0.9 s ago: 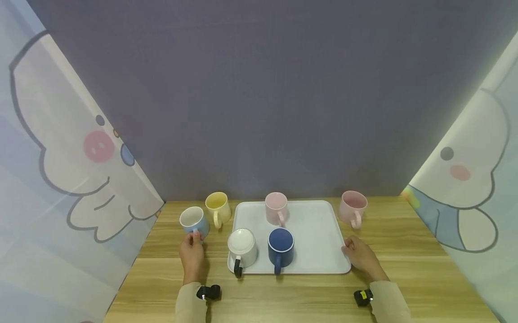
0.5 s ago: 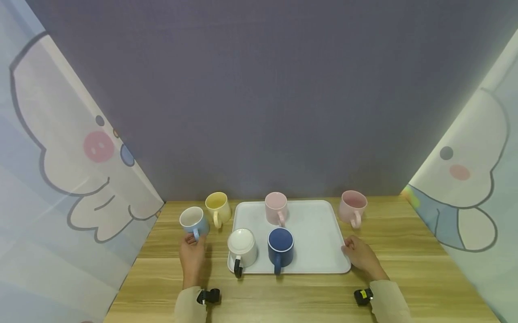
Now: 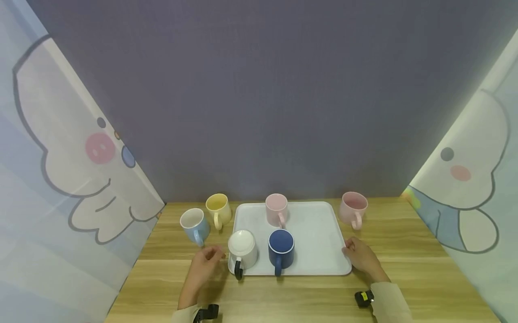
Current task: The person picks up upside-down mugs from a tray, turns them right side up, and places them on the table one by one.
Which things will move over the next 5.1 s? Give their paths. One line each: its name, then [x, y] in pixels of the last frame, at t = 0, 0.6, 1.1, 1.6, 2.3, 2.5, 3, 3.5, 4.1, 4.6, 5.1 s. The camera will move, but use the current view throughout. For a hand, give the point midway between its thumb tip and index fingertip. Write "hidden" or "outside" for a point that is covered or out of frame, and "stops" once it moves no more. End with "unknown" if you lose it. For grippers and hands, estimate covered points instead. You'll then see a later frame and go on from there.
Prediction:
white mug with black handle: [244, 249] [244, 249] [244, 247] [247, 244] [251, 222] [253, 216] [256, 211] [261, 208] [270, 207] [278, 207] [283, 210]
left hand: [221, 257] [237, 269] [241, 269] [242, 262] [246, 240] [246, 234] [246, 229] [252, 227] [259, 227] [269, 228] [273, 231]
right hand: [349, 254] [349, 254] [349, 254] [349, 254] [349, 254] [349, 254] [349, 254] [349, 254] [322, 237] [300, 230] [296, 231]

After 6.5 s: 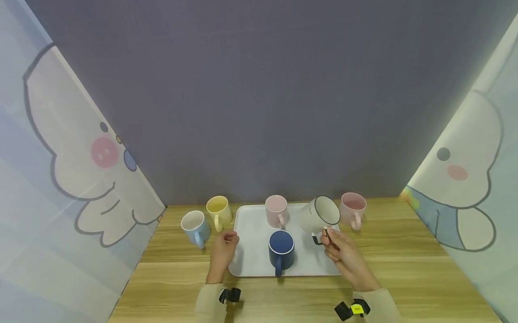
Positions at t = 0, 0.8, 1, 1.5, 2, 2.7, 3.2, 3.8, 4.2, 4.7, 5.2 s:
white mug with black handle: [321, 215] [373, 226] [385, 225] [393, 227] [383, 228] stops
left hand: [234, 240] [229, 254] stops
right hand: [329, 239] [384, 253] [394, 250] [396, 244] [386, 242] [382, 241] [382, 242] [347, 228] [294, 222] [282, 224] [290, 224]

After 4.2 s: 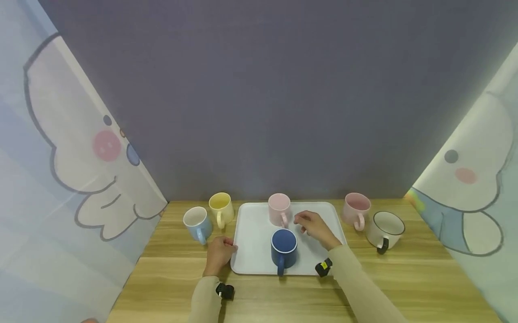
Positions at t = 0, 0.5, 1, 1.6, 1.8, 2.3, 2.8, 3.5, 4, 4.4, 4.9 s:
tall light pink mug: [279, 209] [280, 211] [285, 213] [289, 204] [288, 203] [287, 202] [288, 199] [289, 198] [289, 198] [286, 200] [279, 204]
left hand: [232, 251] [232, 252] [232, 252] [232, 252] [231, 252] [232, 252] [232, 252] [232, 252] [232, 250] [255, 233] [271, 225]
right hand: [297, 221] [285, 223] [293, 223] [299, 215] [298, 214] [298, 214] [302, 212] [303, 215] [302, 217] [299, 220] [293, 226]

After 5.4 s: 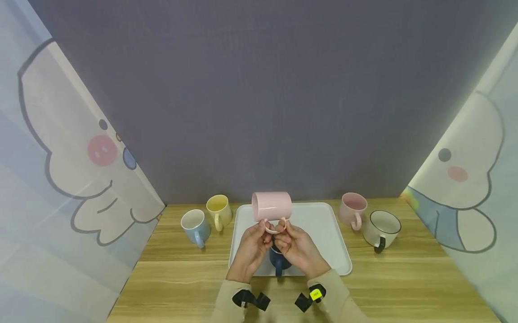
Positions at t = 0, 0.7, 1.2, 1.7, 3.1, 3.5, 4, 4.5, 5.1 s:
tall light pink mug: [272, 205] [240, 210] [221, 223] [219, 231] [216, 235] stops
dark blue mug: [279, 257] [279, 257] [279, 257] [279, 257] [279, 257] [279, 257] [279, 257] [279, 257] [283, 247]
left hand: [266, 229] [237, 232] [215, 242] [210, 250] [208, 253] [208, 250] [255, 253] [273, 265] [283, 270]
right hand: [285, 227] [332, 237] [348, 249] stops

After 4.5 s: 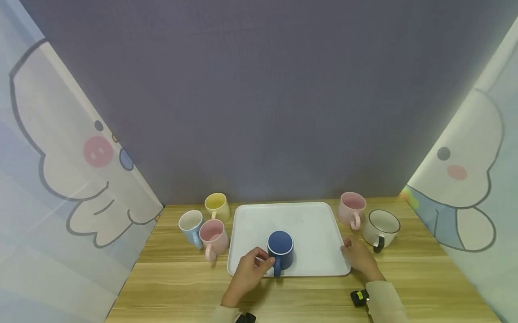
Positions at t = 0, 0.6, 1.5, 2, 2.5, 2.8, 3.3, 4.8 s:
dark blue mug: [280, 249] [280, 249] [279, 242] [276, 229] [275, 223] [278, 222] [281, 220] [279, 216]
left hand: [272, 265] [281, 271] [277, 262] [274, 248] [273, 241] [274, 239] [270, 238] [269, 237]
right hand: [348, 250] [348, 250] [348, 251] [348, 251] [348, 251] [348, 251] [348, 251] [298, 239]

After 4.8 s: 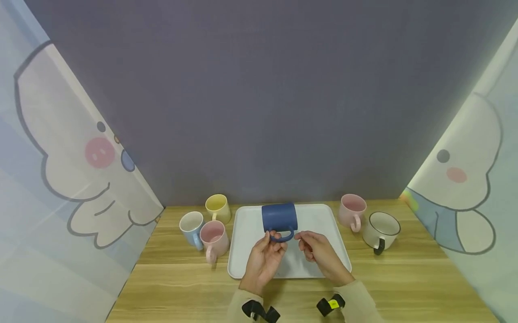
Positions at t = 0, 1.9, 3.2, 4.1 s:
dark blue mug: [279, 217] [326, 222] [367, 241] [364, 244]
right hand: [299, 240] [337, 244] [379, 262] [377, 263]

